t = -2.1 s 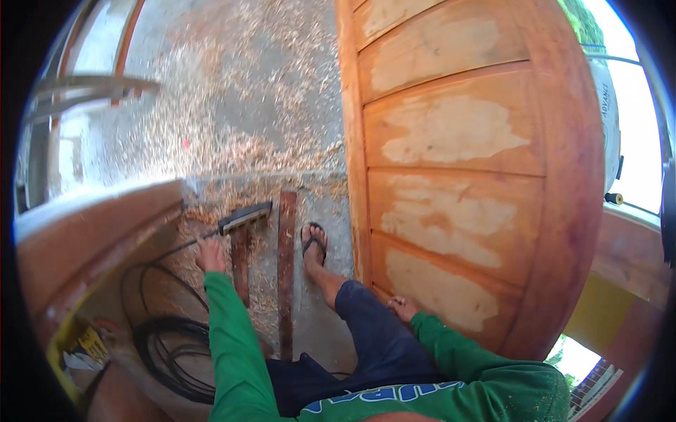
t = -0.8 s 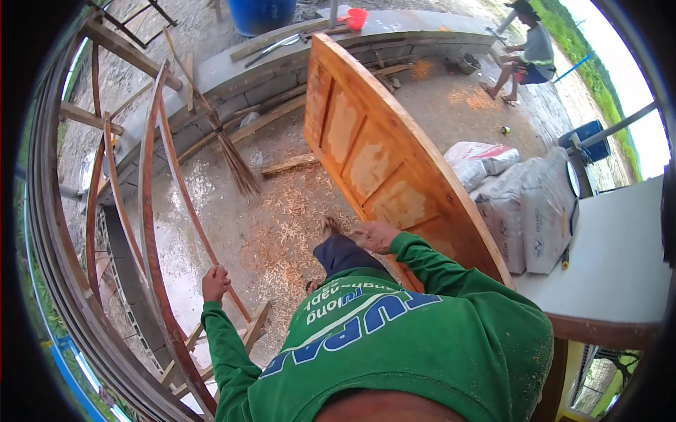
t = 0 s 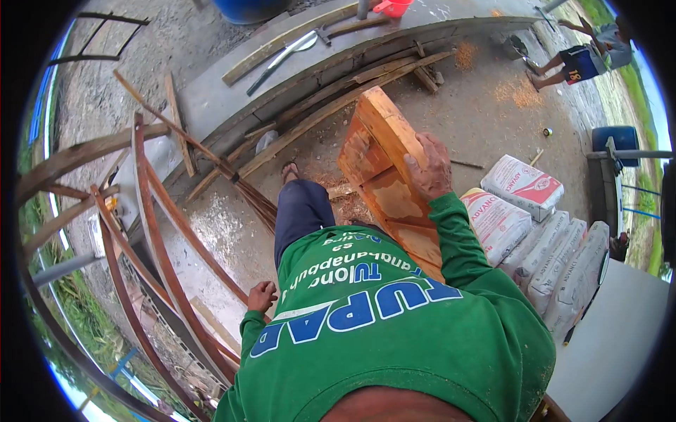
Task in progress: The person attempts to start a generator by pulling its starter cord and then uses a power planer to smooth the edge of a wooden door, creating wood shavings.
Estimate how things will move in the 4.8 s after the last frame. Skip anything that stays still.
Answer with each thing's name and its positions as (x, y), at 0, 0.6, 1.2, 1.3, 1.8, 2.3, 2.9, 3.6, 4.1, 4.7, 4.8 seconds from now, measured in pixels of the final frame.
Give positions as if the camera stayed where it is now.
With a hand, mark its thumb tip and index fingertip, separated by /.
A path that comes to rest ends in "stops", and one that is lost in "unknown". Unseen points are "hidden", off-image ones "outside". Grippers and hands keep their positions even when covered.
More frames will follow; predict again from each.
left hand: (274, 281)/(273, 281) (216, 103)/(214, 108) (303, 75)/(304, 75) (315, 61)/(313, 60) (399, 39)/(393, 38) (483, 53)/(479, 54) (489, 71)/(483, 74) (555, 88)/(549, 87) (568, 130)/(561, 128) (592, 139)/(588, 135) (601, 142)/(597, 139)
right hand: (411, 154)/(422, 134) (441, 170)/(445, 172) (417, 169)/(427, 178) (412, 162)/(425, 173) (410, 161)/(419, 175) (416, 169)/(409, 175) (553, 169)/(550, 173) (537, 189)/(536, 189) (600, 187)/(598, 189) (589, 203)/(586, 205) (593, 202)/(590, 204)

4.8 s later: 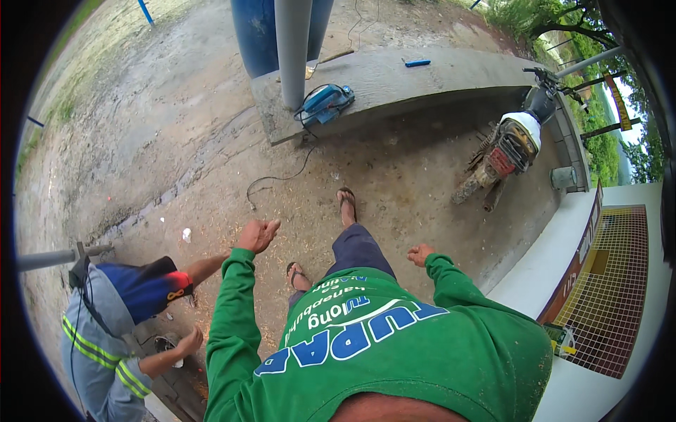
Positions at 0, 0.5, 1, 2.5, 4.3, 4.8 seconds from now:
blue electric power planer: (325, 103) (331, 109) (306, 176) outside outside outside
left hand: (278, 221)/(270, 235) (320, 125)/(315, 109) (316, 202)/(314, 190) outside outside unknown
right hand: (406, 256)/(406, 252) (338, 122)/(339, 115) (328, 170)/(321, 172) (237, 382)/(239, 378) outside outside

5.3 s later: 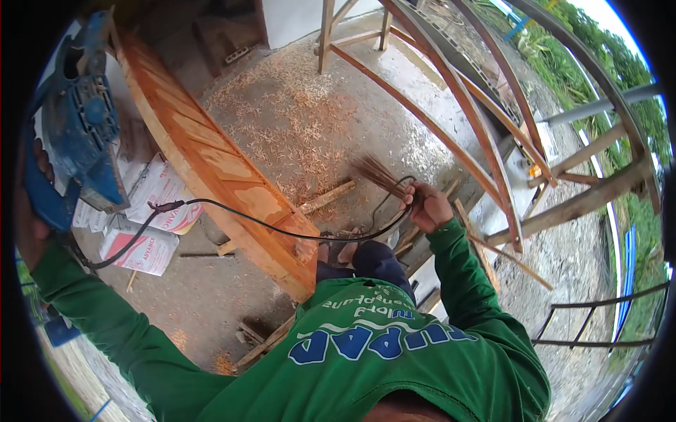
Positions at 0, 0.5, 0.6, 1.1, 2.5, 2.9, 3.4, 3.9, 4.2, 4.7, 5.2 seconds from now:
blue electric power planer: (76, 132) (165, 200) (200, 184) (261, 108) (260, 123) (266, 106) (253, 106) (257, 105) (262, 96) (244, 77) (250, 88)
white power strip with black cord: (237, 54) (237, 54) (237, 54) (237, 54) (237, 54) (237, 54) (236, 65) (237, 73) (243, 66) (237, 59) (237, 59)
right hand: (419, 181)/(415, 182) (407, 79)/(391, 80) (367, 49)/(362, 53) (269, 76)/(269, 76) (243, 34)/(247, 39) (256, 63)/(264, 63) (260, 73)/(266, 71) (253, 77)/(258, 75) (254, 65)/(259, 60) (285, 67)/(261, 82) (255, 81)/(247, 90)

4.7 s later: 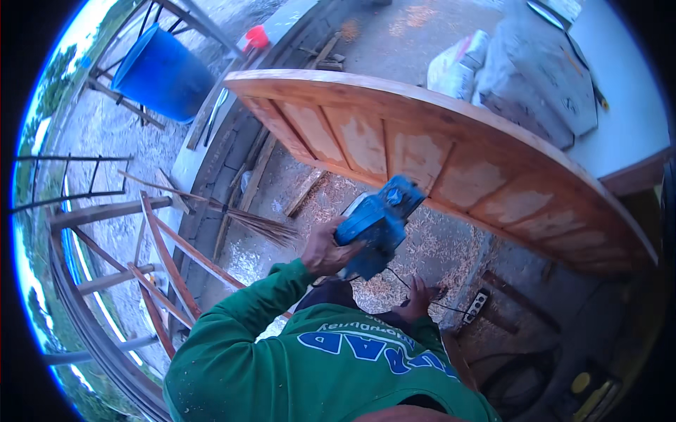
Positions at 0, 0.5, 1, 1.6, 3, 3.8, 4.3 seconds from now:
blue electric power planer: (376, 227) (294, 167) (259, 170) (202, 74) (213, 79) (252, 78) (303, 72)
left hand: (363, 242)/(360, 228) (290, 176)/(293, 166) (253, 172)/(260, 163) (183, 66)/(187, 60) (198, 73)/(203, 70) (242, 70)/(244, 68) (308, 63)/(320, 62)
right hand: (395, 303)/(412, 274) (419, 272)/(428, 261) (325, 259)/(337, 226) (356, 248)/(360, 249) (285, 222)/(288, 228) (283, 245)/(284, 254) (291, 258)/(292, 264)

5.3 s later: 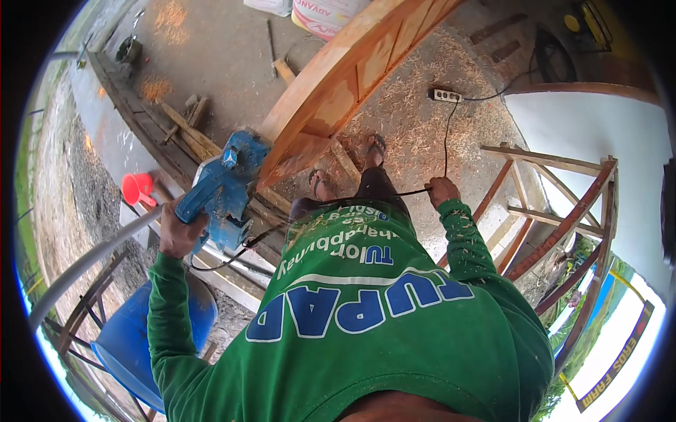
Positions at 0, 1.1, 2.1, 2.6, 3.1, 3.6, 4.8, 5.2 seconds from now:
blue electric power planer: (227, 190) outside (264, 102) (313, 39) outside outside (295, 66) outside
left hand: (204, 212)/(200, 211) outside (236, 119)/(229, 120) (286, 43)/(282, 44) outside outside (272, 75)/(265, 79) outside
right hand: (427, 183)/(431, 184) (432, 180)/(435, 183) (434, 167)/(441, 169) (435, 161)/(441, 163) (456, 141)/(457, 143) (451, 126)/(452, 129) (463, 130)/(467, 132) (465, 138)/(468, 140)

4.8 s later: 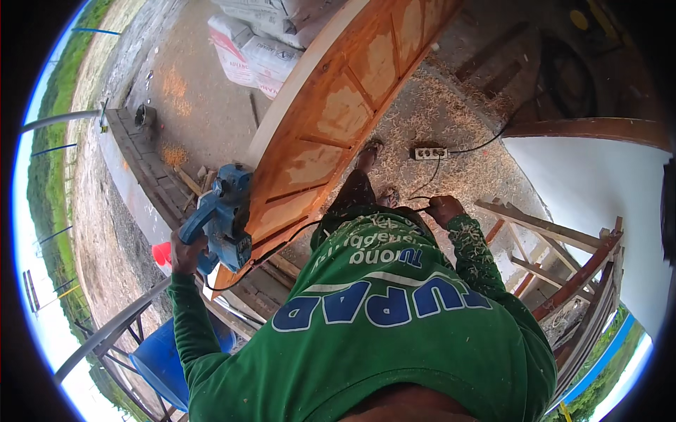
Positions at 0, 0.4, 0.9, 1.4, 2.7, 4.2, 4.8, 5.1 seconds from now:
blue electric power planer: (222, 216) (260, 116) (336, 6) outside (372, 48) (379, 7) outside outside
left hand: (204, 235)/(203, 234) (234, 120)/(234, 117) outside outside (376, 25)/(360, 37) outside outside outside
right hand: (424, 209)/(432, 207) (432, 212)/(438, 213) (432, 206)/(437, 209) (454, 219)/(459, 214) (292, 184)/(277, 166) (280, 138)/(283, 140) (309, 107)/(310, 90) (325, 110)/(320, 85)

